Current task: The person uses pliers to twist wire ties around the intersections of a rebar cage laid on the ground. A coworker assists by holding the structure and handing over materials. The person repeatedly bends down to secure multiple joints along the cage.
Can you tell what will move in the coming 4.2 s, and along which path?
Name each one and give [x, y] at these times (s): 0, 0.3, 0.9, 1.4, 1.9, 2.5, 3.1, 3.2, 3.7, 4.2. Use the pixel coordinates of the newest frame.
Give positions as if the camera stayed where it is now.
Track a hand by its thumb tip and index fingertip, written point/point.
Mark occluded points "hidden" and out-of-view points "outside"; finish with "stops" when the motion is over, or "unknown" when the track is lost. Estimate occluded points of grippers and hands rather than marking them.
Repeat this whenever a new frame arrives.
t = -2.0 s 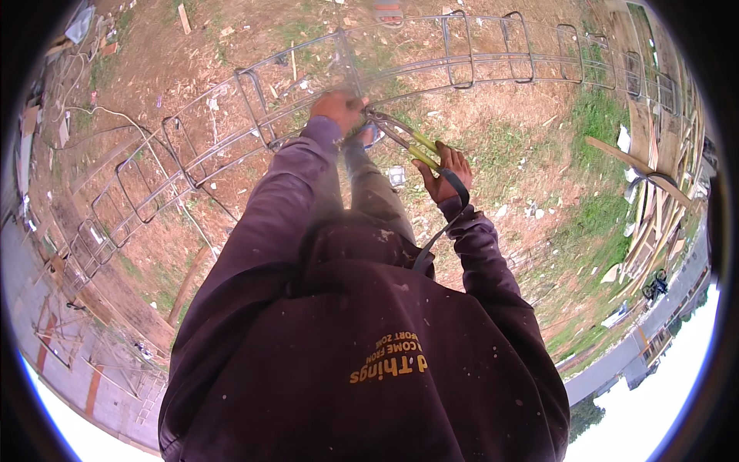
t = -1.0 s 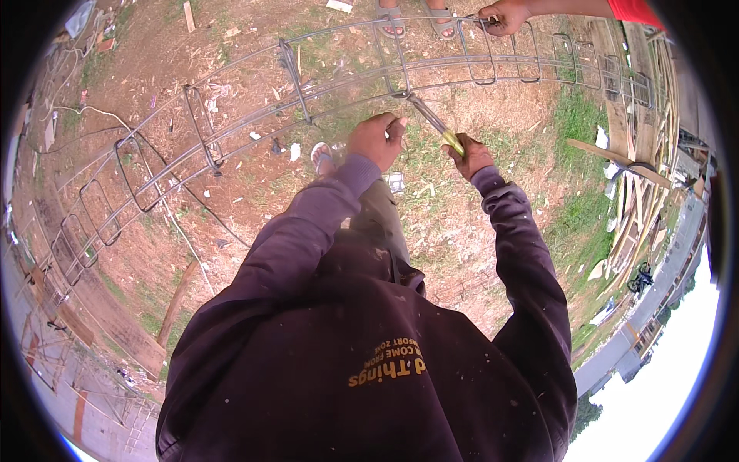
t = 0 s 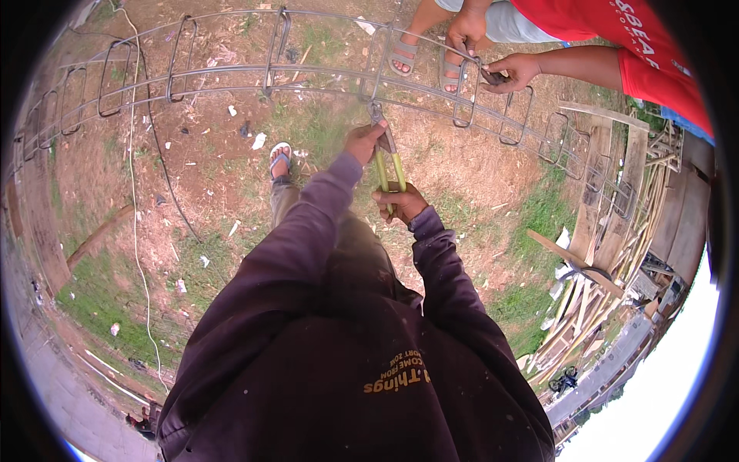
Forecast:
pliers with yellow-green handles: [388, 156] [382, 147] [384, 139] [389, 147] [380, 162] [427, 192] [328, 129] [324, 120] [317, 115] [313, 126]
left hand: [384, 122]/[388, 138] [391, 128]/[375, 138] [390, 139]/[377, 143] [390, 113]/[384, 125] [352, 116]/[351, 114] [303, 173]/[301, 168] [220, 125]/[234, 139] [243, 97]/[242, 106] [295, 86]/[282, 89] [287, 87]/[273, 94]
right hand: [380, 192]/[384, 190] [383, 177]/[390, 167] [376, 163]/[378, 168] [378, 172]/[394, 168] [389, 198]/[370, 167] [415, 220]/[410, 202] [333, 155]/[327, 123] [333, 151]/[325, 114] [341, 143]/[317, 104] [325, 146]/[331, 132]

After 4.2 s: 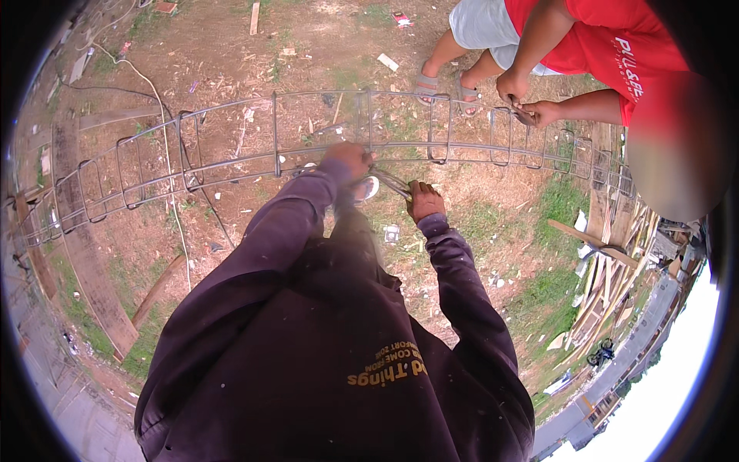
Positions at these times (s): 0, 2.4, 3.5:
pliers with yellow-green handles: [396, 185] [381, 209] [378, 214]
right hand: [409, 200]/[412, 189] [380, 225]/[382, 243] [386, 228]/[382, 240]

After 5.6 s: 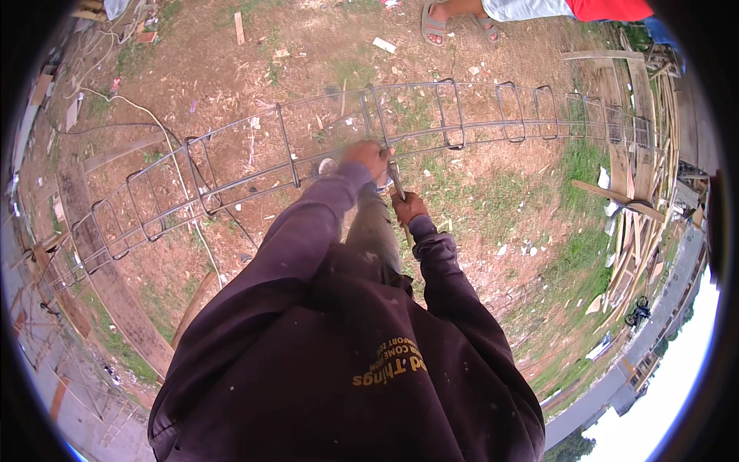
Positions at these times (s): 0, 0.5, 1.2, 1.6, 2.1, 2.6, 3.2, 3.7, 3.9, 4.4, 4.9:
pliers with yellow-green handles: [397, 185] [431, 219] [516, 261] [533, 251] [585, 215] [613, 211] [630, 188] [664, 185] [668, 188] [650, 172] [646, 167]
left hand: [394, 151]/[374, 158] [388, 146]/[372, 154] [456, 205]/[443, 210] [521, 202]/[505, 208] [605, 190]/[590, 201] [629, 189]/[617, 197] [637, 170]/[633, 181] [646, 170]/[641, 168] [646, 152]/[643, 155] [647, 166]/[641, 172] [651, 173]/[646, 176]
right hand: [390, 195]/[391, 206] [433, 227]/[425, 196] [515, 282]/[520, 262] [544, 250]/[538, 240] [585, 205]/[581, 204] [614, 201]/[612, 200] [631, 186]/[629, 187] [663, 186]/[662, 188] [663, 177]/[663, 178] [647, 170]/[646, 167] [645, 171]/[644, 165]

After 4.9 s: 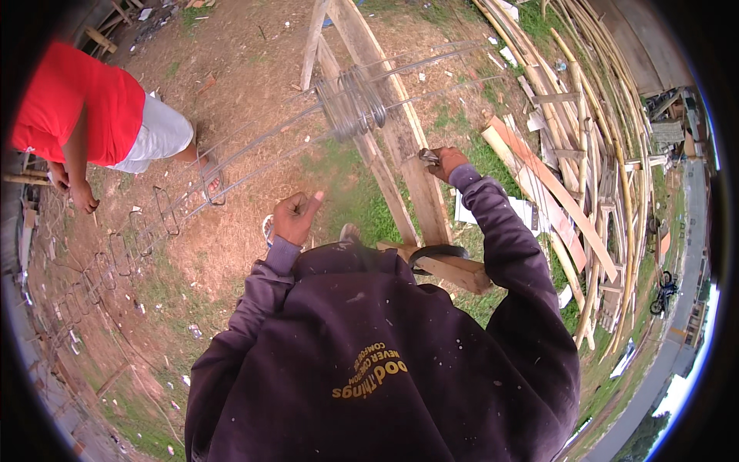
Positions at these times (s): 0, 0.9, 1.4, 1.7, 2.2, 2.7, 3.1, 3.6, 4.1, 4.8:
pliers with yellow-green handles: [432, 157] [463, 188] [486, 198] [509, 157] [181, 397] [138, 383] [80, 324] [77, 245] stops
left hand: [317, 195]/[299, 217] [406, 199]/[409, 193] [409, 207]/[408, 189] [335, 254]/[337, 241] [184, 392]/[184, 380] [140, 380]/[143, 368] [89, 343]/[91, 337] [81, 272]/[78, 262] [87, 270]/[88, 261] [89, 272]/[89, 264]
right hand: [427, 169]/[428, 155] [454, 192]/[464, 189] [474, 218]/[483, 184] [492, 167]/[491, 163] [201, 401]/[184, 408] [140, 389]/[142, 385] [85, 332]/[84, 327] [78, 256]/[78, 237] [81, 252]/[83, 236] [78, 243]/[81, 245]

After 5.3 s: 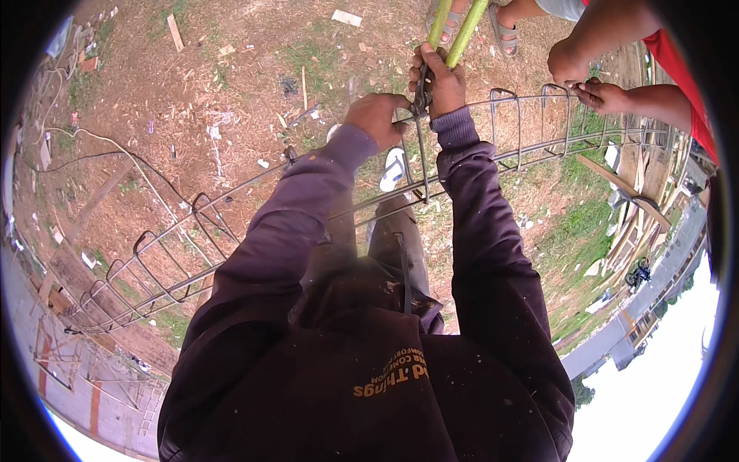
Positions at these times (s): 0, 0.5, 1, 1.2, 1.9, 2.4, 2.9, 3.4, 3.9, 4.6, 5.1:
pliers with yellow-green handles: [436, 49] [438, 50] [440, 57] [437, 52] [543, 196] [440, 239] [414, 246] [416, 250] [456, 231] [494, 246] [523, 244]
blue and white flip-flop: [393, 170] [393, 170] [393, 170] [393, 170] [393, 170] [393, 170] [393, 170] [401, 170] [450, 217] [505, 266] [454, 245]
left hand: [405, 128]/[407, 108] [406, 119]/[408, 102] [405, 123]/[408, 106] [404, 121]/[408, 104] [394, 129]/[398, 104] [423, 239]/[420, 230] [378, 155]/[371, 154] [387, 163]/[386, 161] [423, 220]/[427, 206] [481, 262]/[486, 239] [434, 230]/[430, 224]
right hand: [425, 47]/[418, 53] [429, 43]/[425, 50] [442, 46]/[421, 44] [439, 42]/[418, 40] [528, 189]/[514, 171] [438, 234]/[432, 236] [410, 243]/[405, 241] [410, 248]/[406, 247] [449, 231]/[447, 229] [486, 260]/[483, 255] [517, 244]/[512, 242]

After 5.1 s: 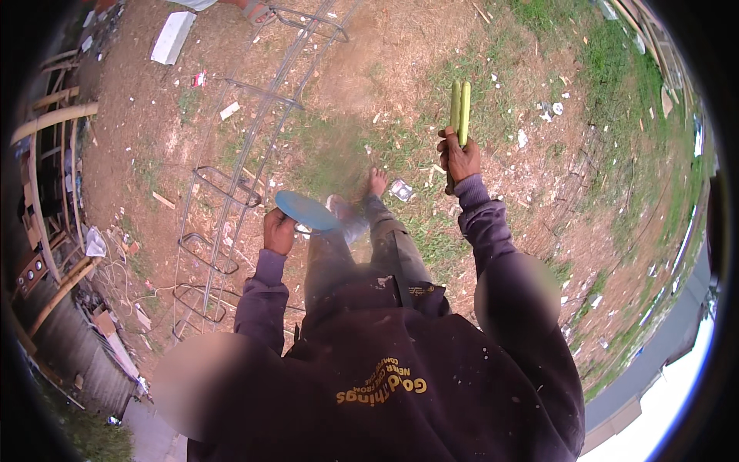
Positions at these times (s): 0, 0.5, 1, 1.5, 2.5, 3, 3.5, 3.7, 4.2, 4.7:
pliers with yellow-green handles: [458, 129] [456, 201] [267, 248] [199, 107] [195, 127] [201, 128] [187, 128] [168, 122] [166, 137] [162, 131]
blue and white flip-flop: [306, 211] [330, 161] [276, 198] [276, 198] hidden hidden hidden hidden hidden hidden
left hand: [296, 211]/[302, 207] [320, 179]/[317, 182] [267, 269]/[272, 253] [233, 285]/[239, 273] [233, 175]/[227, 159] [242, 171]/[243, 161] [163, 156]/[165, 145] [148, 114]/[147, 121] [137, 113]/[146, 121] [138, 122]/[141, 132]
right hand: [445, 137]/[443, 141] [442, 210]/[447, 198] [286, 260]/[267, 236] [189, 117]/[194, 95] [187, 133]/[191, 137] [191, 133]/[209, 134] [178, 140]/[187, 133] [190, 150]/[199, 135] [178, 152]/[181, 148] [185, 150]/[191, 138]

